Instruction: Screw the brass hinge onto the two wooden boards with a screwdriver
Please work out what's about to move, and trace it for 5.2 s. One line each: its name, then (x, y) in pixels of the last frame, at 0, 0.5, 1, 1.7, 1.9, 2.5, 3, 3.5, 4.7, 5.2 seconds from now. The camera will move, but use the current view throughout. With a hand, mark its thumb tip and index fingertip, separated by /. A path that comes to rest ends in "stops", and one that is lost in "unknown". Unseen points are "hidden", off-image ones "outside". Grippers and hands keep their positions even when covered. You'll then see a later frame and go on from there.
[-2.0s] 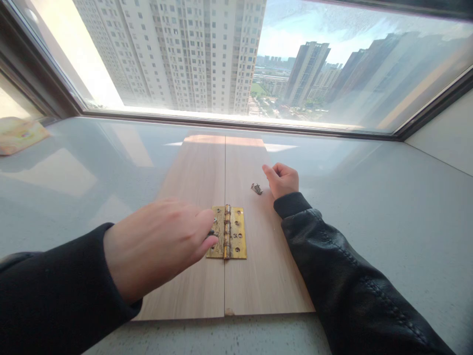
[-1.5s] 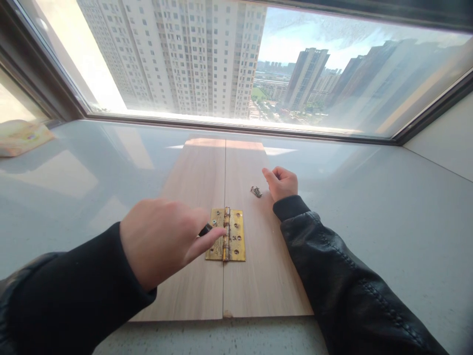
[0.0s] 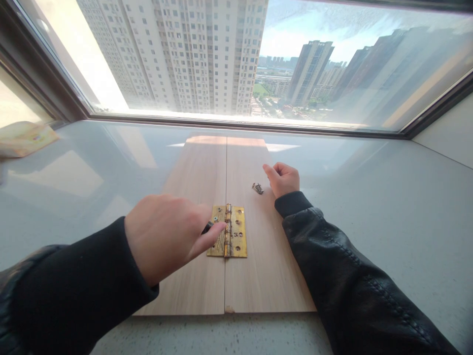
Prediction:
black-handled screwdriver: (207, 227) (206, 225) (206, 223) (206, 226) (212, 233) (181, 216) (180, 210) (180, 213) stops
small silver screw: hidden hidden hidden hidden hidden hidden (221, 225) (211, 239) (209, 240) (206, 243)
left hand: (220, 222)/(189, 235) (222, 226)/(189, 232) (217, 229)/(191, 233) (219, 223)/(184, 234) (218, 234)/(194, 240) (181, 209)/(164, 233) (177, 206)/(175, 221) (180, 208)/(178, 223) stops
right hand: (265, 166)/(274, 179) (265, 166)/(273, 179) (265, 166)/(273, 179) (265, 166)/(274, 179) (265, 166)/(273, 179) (260, 193)/(266, 192) (228, 230)/(227, 232) (217, 243)/(212, 243) (217, 243)/(210, 242) (219, 245)/(203, 245)

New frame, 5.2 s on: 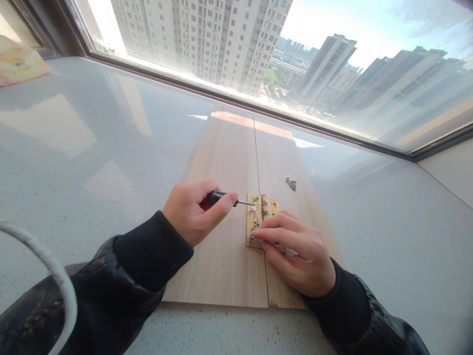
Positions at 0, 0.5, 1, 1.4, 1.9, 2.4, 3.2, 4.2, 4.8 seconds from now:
right hand: (267, 240)/(253, 238) (267, 238)/(258, 233) (261, 234)/(259, 234) (264, 234)/(261, 236) (265, 230)/(264, 234) (263, 238)/(254, 236) (265, 238)/(253, 236) (265, 238)/(254, 237) (266, 238)/(256, 233)

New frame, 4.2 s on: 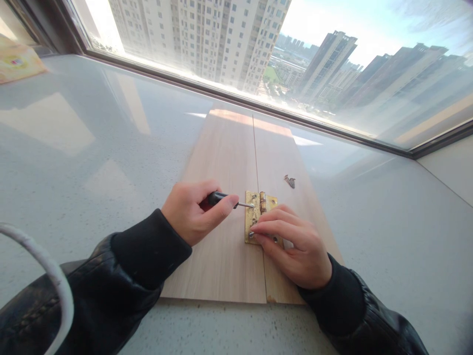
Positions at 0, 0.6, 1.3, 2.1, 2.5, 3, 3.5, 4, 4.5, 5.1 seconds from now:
black-handled screwdriver: (228, 201) (228, 200) (251, 237) (278, 196) (274, 201) (277, 209) (277, 214) (280, 219) (277, 226) (289, 220)
left hand: (233, 197)/(221, 211) (234, 197)/(221, 210) (252, 238)/(241, 243) (219, 174)/(209, 194) (220, 178)/(207, 196) stops
right hand: (263, 235)/(252, 234) (264, 234)/(254, 230) (261, 250)/(269, 215) (276, 205)/(279, 178) (273, 210)/(273, 183) (272, 217)/(277, 191) (274, 221)/(279, 200) (272, 226)/(282, 206) (284, 237)/(288, 227) (302, 222)/(301, 213)

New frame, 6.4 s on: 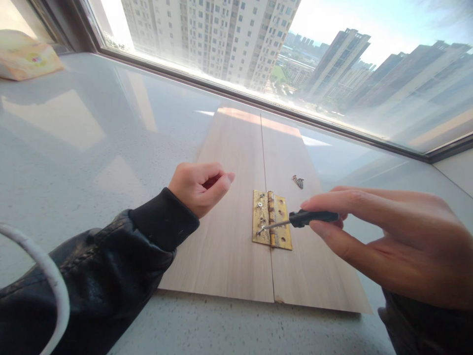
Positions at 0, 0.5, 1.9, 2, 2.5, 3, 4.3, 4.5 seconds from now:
right hand: (321, 220)/(310, 217) (321, 221)/(309, 214) (302, 218)/(295, 205) (293, 223)/(305, 219) (304, 225)/(293, 208) (293, 229)/(281, 199) (290, 232)/(276, 200) (296, 231)/(286, 214)

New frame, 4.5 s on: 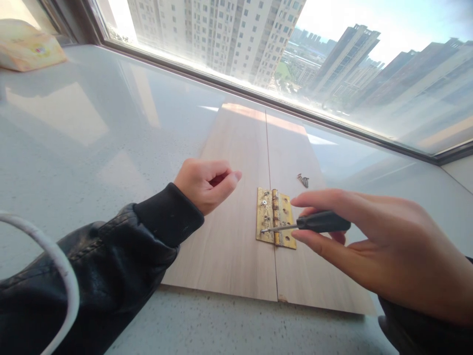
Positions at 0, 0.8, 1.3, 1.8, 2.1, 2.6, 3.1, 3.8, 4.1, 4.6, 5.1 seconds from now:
black-handled screwdriver: (307, 224) (304, 224) (304, 226) (307, 222) (301, 223) (306, 224) (302, 225) (302, 226) (301, 229) (302, 225) (299, 230)
right hand: (303, 230)/(294, 213) (295, 229)/(290, 205) (298, 237)/(285, 210) (304, 228)/(298, 218) (290, 223)/(291, 207) (295, 231)/(289, 204) (296, 233)/(286, 206) (296, 232)/(290, 218) (301, 235)/(291, 228) (305, 234)/(296, 226) (299, 235)/(288, 233)

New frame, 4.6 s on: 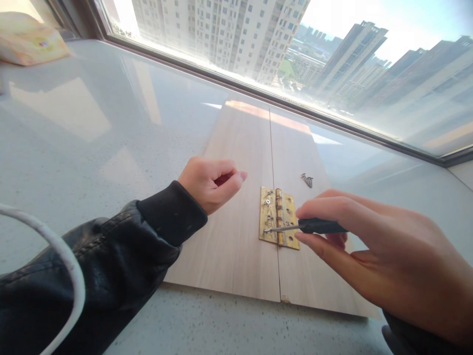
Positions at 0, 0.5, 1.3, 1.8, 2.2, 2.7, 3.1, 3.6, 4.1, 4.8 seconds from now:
right hand: (311, 235)/(302, 226) (305, 236)/(294, 233) (298, 227)/(302, 229) (295, 230)/(299, 225) (301, 234)/(298, 229) (305, 241)/(290, 233) (296, 239)/(286, 209) (298, 236)/(291, 229) (303, 233)/(288, 225) (307, 239)/(288, 231)

